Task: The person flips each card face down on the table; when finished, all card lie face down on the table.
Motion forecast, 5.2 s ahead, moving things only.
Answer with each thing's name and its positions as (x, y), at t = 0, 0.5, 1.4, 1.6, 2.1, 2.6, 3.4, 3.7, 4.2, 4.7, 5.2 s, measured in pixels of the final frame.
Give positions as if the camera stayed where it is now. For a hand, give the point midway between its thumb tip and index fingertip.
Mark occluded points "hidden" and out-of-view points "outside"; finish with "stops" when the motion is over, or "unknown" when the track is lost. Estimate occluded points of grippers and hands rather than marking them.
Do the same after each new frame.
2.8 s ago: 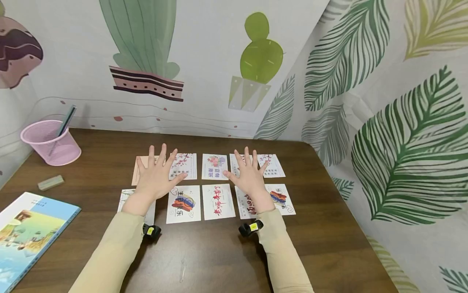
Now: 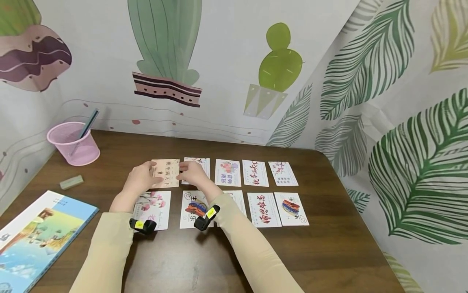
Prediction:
peach card with brown calligraphy: (165, 173) (164, 173) (164, 171) (164, 170) (166, 165) (163, 158) (166, 155) (166, 158) (162, 164) stops
left hand: (158, 171) (158, 172) (158, 171) (158, 170) (159, 163) (168, 157) (154, 154) (152, 156) (150, 165) (152, 169) (153, 170)
right hand: (177, 171) (177, 171) (173, 169) (171, 168) (173, 165) (165, 161) (170, 158) (180, 157) (175, 164) stops

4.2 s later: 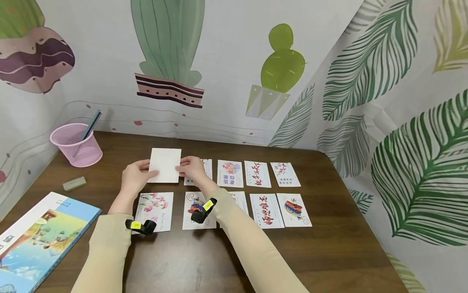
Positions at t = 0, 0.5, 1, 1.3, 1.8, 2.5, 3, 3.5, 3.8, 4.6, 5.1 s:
white card with red plum blossoms: (200, 171) (200, 171) (200, 171) (200, 171) (200, 171) (200, 171) (200, 172) (199, 171) (200, 171) (199, 168) (203, 162)
left hand: (153, 166) (155, 170) (155, 171) (155, 172) (156, 172) (182, 168) (191, 168) (193, 171) (194, 172) (194, 172) (204, 162)
right hand: (177, 165) (176, 167) (178, 167) (180, 165) (186, 164) (213, 166) (212, 170) (211, 170) (212, 169) (206, 168) (208, 164)

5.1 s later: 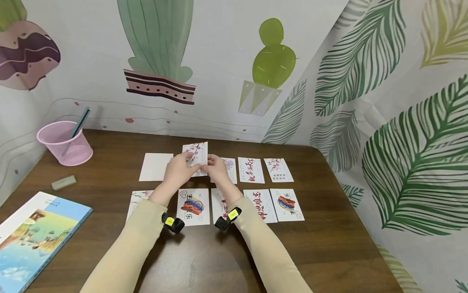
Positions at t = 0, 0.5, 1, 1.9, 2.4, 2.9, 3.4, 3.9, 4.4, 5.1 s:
left hand: (196, 159) (204, 152) (198, 155) (184, 160) (184, 164) (186, 167) (187, 169) (203, 161) (220, 166) (224, 173)
right hand: (201, 161) (200, 159) (196, 163) (206, 161) (203, 164) (203, 164) (204, 165) (224, 161) (236, 169) (235, 170)

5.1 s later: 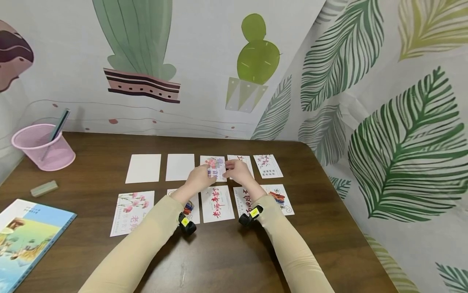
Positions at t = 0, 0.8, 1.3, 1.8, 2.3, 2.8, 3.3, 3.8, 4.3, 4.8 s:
card with pink bouquet and purple text: (214, 168) (213, 166) (214, 165) (217, 155) (215, 152) (215, 151) (214, 156) (213, 162) (212, 165) (212, 166)
left hand: (213, 172) (213, 171) (213, 169) (218, 158) (221, 154) (215, 154) (206, 156) (202, 159) (204, 165) (205, 168)
right hand: (224, 169) (226, 164) (221, 166) (222, 160) (218, 160) (215, 162) (229, 152) (224, 158) (224, 163) (224, 163)

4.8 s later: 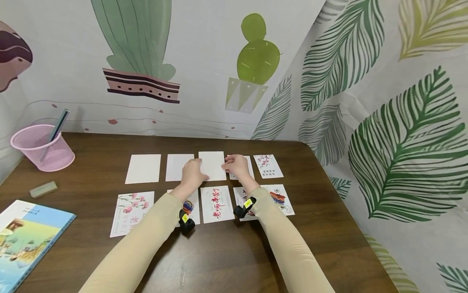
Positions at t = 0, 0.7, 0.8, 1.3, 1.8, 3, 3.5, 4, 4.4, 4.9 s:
white card with red calligraphy: (241, 167) (241, 167) (241, 167) (240, 167) (241, 167) (241, 164) (243, 162) (240, 153) stops
left hand: (205, 168) (212, 165) (216, 164) (233, 170) (238, 172) (237, 173) (239, 169) (246, 157) (245, 157) (238, 158)
right hand: (224, 163) (232, 160) (237, 160) (253, 166) (252, 169) (249, 165) (249, 164) (246, 159) (240, 162) (241, 163)

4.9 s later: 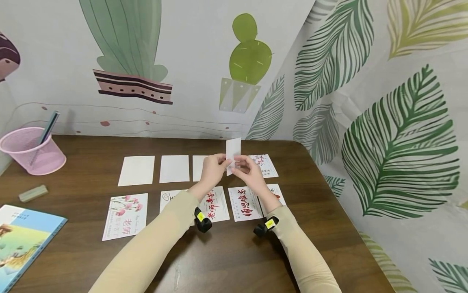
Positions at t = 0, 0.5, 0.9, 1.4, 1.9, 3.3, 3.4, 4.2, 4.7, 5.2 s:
white card with red calligraphy: (233, 156) (235, 160) (236, 164) (235, 164) (234, 166) stops
left hand: (232, 158) (226, 161) (225, 164) (227, 171) (229, 174) (263, 177) stops
right hand: (235, 163) (248, 157) (247, 162) (246, 162) (245, 165) (275, 166) stops

